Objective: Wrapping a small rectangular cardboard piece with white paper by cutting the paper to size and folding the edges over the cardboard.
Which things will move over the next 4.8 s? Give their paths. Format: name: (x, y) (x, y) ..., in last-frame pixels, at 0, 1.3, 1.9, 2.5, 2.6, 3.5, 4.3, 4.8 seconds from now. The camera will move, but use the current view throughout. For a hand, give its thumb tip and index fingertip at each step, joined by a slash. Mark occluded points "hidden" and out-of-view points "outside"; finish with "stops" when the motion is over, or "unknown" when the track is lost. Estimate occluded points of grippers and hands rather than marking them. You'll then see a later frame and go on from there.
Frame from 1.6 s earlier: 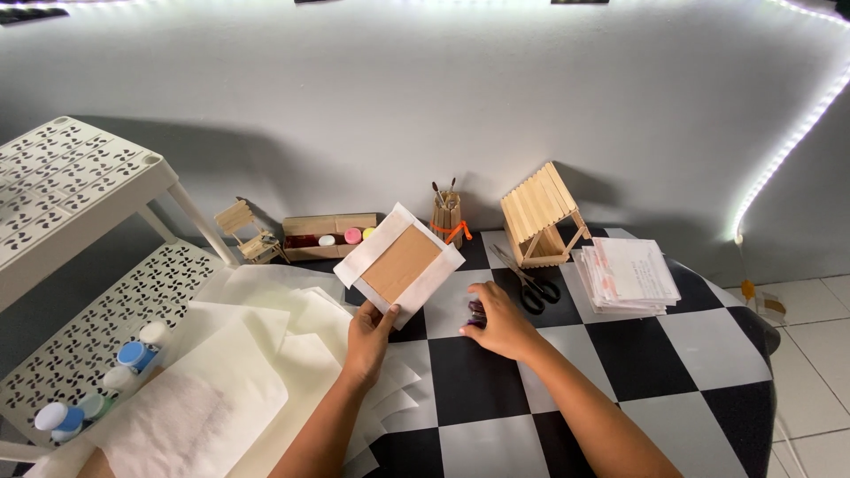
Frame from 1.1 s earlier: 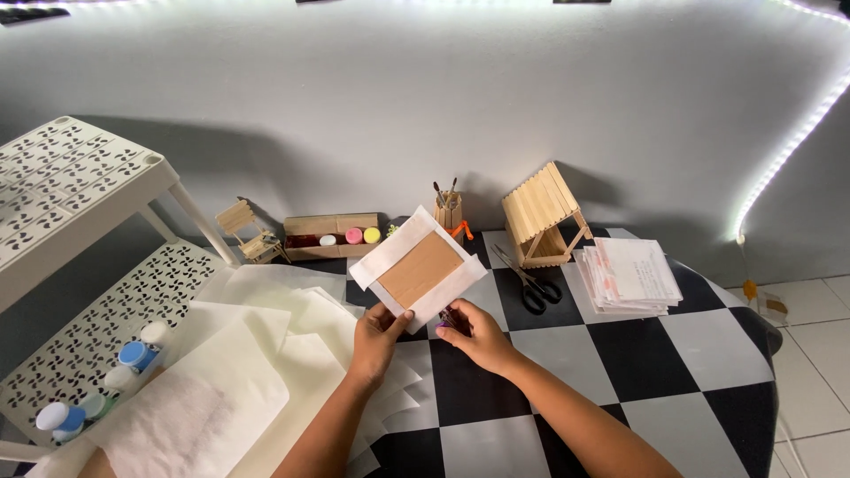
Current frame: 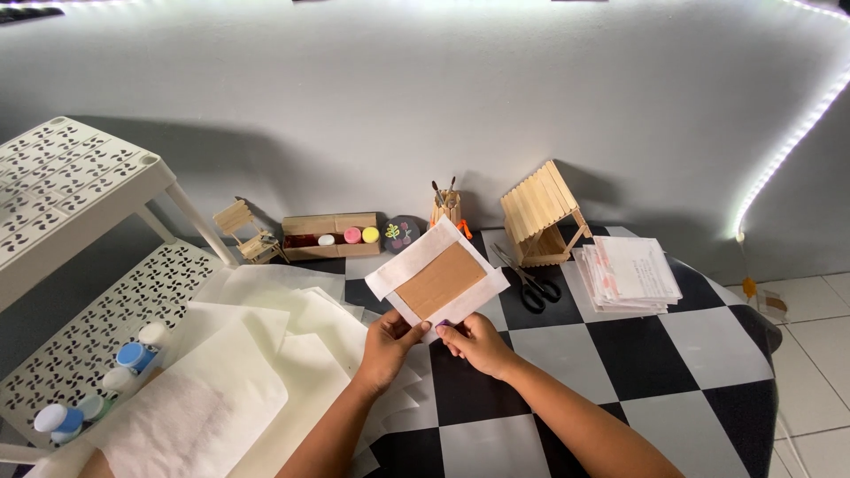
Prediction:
cardboard piece wrapped in white paper: (438, 280) (431, 278) (412, 280) (414, 286) (413, 285) (415, 280) (420, 282) (406, 274)
small purple stapler: (449, 331) (479, 313) (491, 286) (476, 292) (475, 292) (466, 325) (453, 337) (456, 320)
left hand: (432, 325)/(426, 314) (416, 319)/(409, 301) (381, 313)/(384, 302) (384, 314)/(389, 298) (383, 312)/(389, 298) (430, 315)/(414, 304) (433, 318)/(434, 324) (407, 311)/(401, 291)
right hand: (439, 327)/(446, 343) (468, 298)/(470, 307) (478, 295)/(491, 269) (467, 298)/(472, 278) (467, 298)/(470, 278) (445, 316)/(450, 304) (443, 319)/(445, 330) (437, 328)/(437, 311)

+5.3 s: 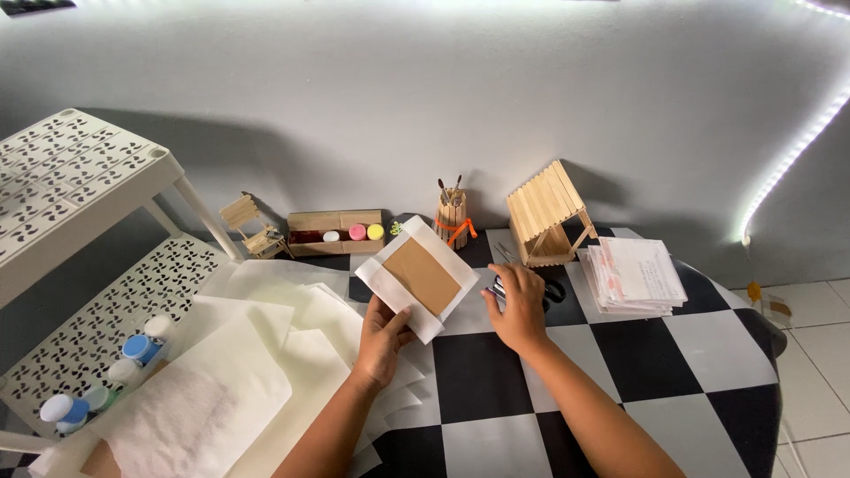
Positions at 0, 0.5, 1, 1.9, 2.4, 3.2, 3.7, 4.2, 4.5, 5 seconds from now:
cardboard piece wrapped in white paper: (420, 278) (429, 285) (440, 286) (450, 281) (425, 271) (428, 293) (415, 287) (421, 290) (432, 284) (431, 284)
small purple stapler: (499, 292) (517, 299) stops
left hand: (412, 308)/(401, 286) (418, 314)/(411, 294) (429, 324)/(418, 299) (436, 334)/(430, 303) (405, 315)/(391, 289) (428, 335)/(422, 322) (415, 318)/(414, 318) (423, 329)/(419, 310) (412, 318)/(398, 308) (414, 308)/(405, 311)
right hand: (484, 291)/(491, 266) (440, 336)/(439, 335) (441, 333)/(441, 333) (449, 320)/(455, 319) (480, 299)/(476, 291) (457, 317)/(459, 323) (459, 319)/(458, 311) (459, 305)/(461, 309) (478, 294)/(478, 295) (474, 298)/(475, 300)

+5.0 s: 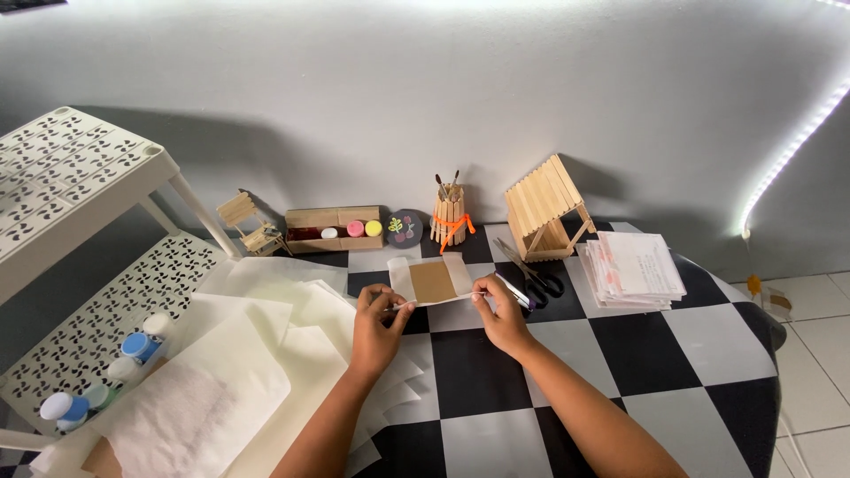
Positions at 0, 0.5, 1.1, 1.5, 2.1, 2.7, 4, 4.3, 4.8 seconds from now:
cardboard piece wrapped in white paper: (430, 280) (428, 284) (426, 279) (421, 275) (411, 264) (429, 269) (412, 262) (410, 267) (409, 282)
small purple stapler: (517, 293) (517, 293) (517, 293) (517, 293) (491, 289) (453, 319) (471, 302) (480, 303) (496, 305)
left hand: (413, 304)/(404, 307) (410, 304)/(403, 308) (406, 307)/(368, 280) (420, 313)/(402, 295) (419, 304)/(399, 294) (436, 313)/(419, 300) (386, 290)/(391, 288) (374, 287)/(381, 287) (435, 315)/(413, 287)
right hand: (473, 293)/(474, 295) (471, 296)/(471, 300) (470, 299)/(470, 305) (477, 292)/(477, 287) (485, 297)/(498, 284) (433, 318)/(442, 325) (460, 313)/(474, 292) (456, 312)/(460, 297) (446, 319)/(444, 323)

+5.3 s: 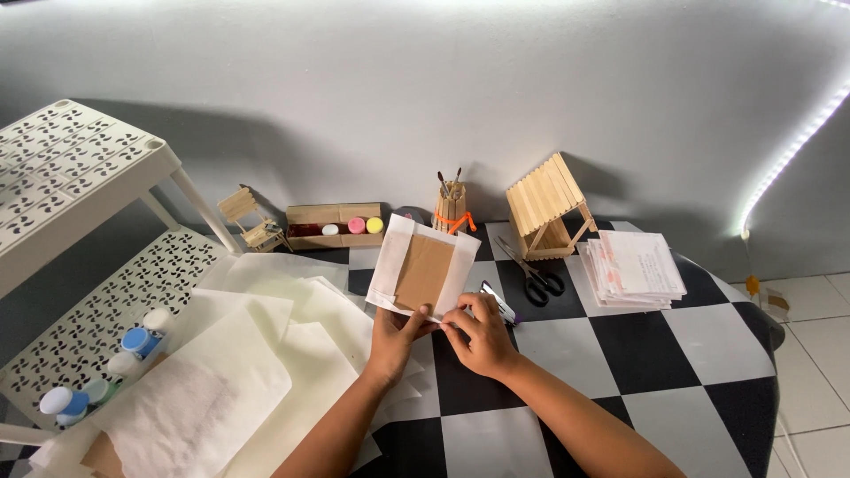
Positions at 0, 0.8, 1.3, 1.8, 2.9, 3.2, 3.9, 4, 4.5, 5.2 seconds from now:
cardboard piece wrapped in white paper: (422, 271) (420, 278) (420, 273) (420, 271) (402, 275) (399, 279) (402, 277) (404, 275) (409, 277) (412, 268)
left hand: (427, 305)/(404, 286) (454, 325)/(422, 293) (443, 322)/(425, 294) (439, 319)/(421, 298) (442, 315)/(423, 295) (426, 300)/(417, 295) (444, 309)/(431, 301) (442, 307)/(429, 297) (441, 310)/(427, 300) (427, 302)/(422, 307)
right hand: (444, 324)/(448, 323) (453, 311)/(471, 287) (455, 303)/(447, 307) (450, 313)/(445, 311) (446, 318)/(442, 320) (447, 316)/(443, 320) (447, 317)/(448, 318) (445, 317)/(445, 317) (452, 311)/(464, 296) (456, 311)/(457, 303)

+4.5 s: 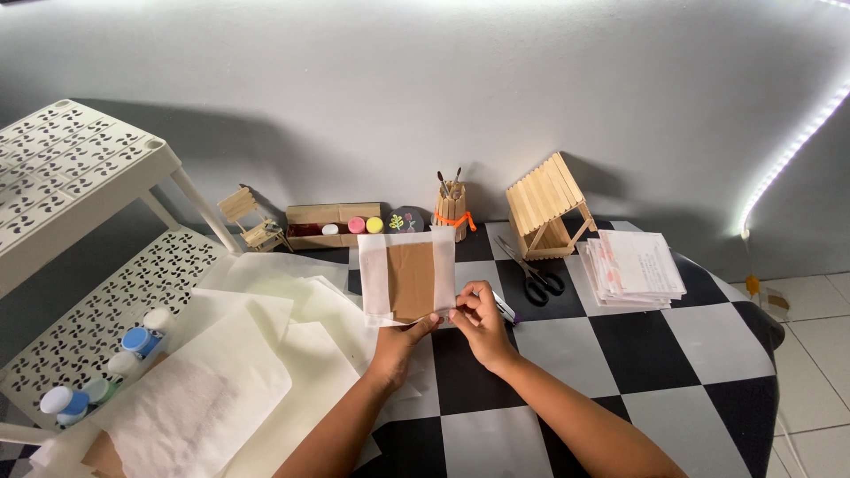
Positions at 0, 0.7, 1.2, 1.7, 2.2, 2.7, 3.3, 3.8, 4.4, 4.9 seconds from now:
cardboard piece wrapped in white paper: (409, 278) (412, 268) (412, 274) (396, 271) (388, 271) (397, 276) (405, 282) (398, 272) (415, 268) (442, 290)
small purple stapler: (503, 307) (503, 307) (503, 307) (477, 299) (451, 312) (449, 315) (451, 319) (449, 313) (497, 286) (510, 292)
left hand: (441, 311)/(427, 300) (427, 302)/(422, 307) (436, 303)/(423, 299) (429, 303)/(416, 296) (425, 300)/(414, 297) (433, 306)/(420, 302) (444, 306)/(429, 301) (435, 301)/(419, 295) (395, 295)/(400, 296) (406, 307)/(420, 282)
right hand: (452, 312)/(464, 296) (455, 311)/(457, 303) (457, 305)/(467, 294) (465, 298)/(466, 292) (439, 320)/(442, 301) (443, 313)/(437, 293) (447, 311)/(441, 307) (437, 311)/(435, 299) (476, 288)/(488, 258) (448, 326)/(439, 328)

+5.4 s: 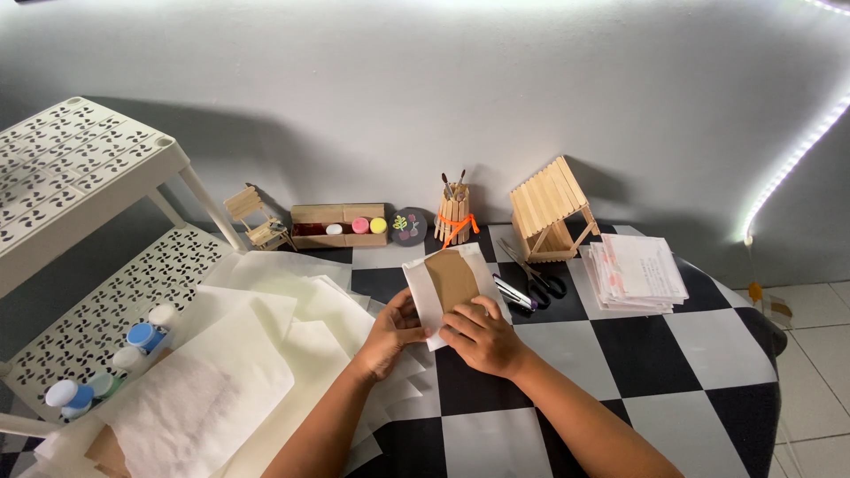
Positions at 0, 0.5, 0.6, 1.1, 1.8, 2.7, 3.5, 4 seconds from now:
left hand: (436, 335)/(428, 284) (436, 336)/(427, 293) (435, 335)/(426, 292) (438, 334)/(432, 312) (439, 321)/(432, 319) (429, 313)/(419, 296) (432, 326)/(429, 296) (437, 335)/(433, 295)
right hand: (448, 329)/(442, 331) (442, 327)/(440, 326) (441, 325)/(441, 324) (447, 321)/(448, 322) (448, 315)/(451, 316) (450, 322)/(448, 324) (443, 327)/(444, 328) (445, 320)/(445, 316)

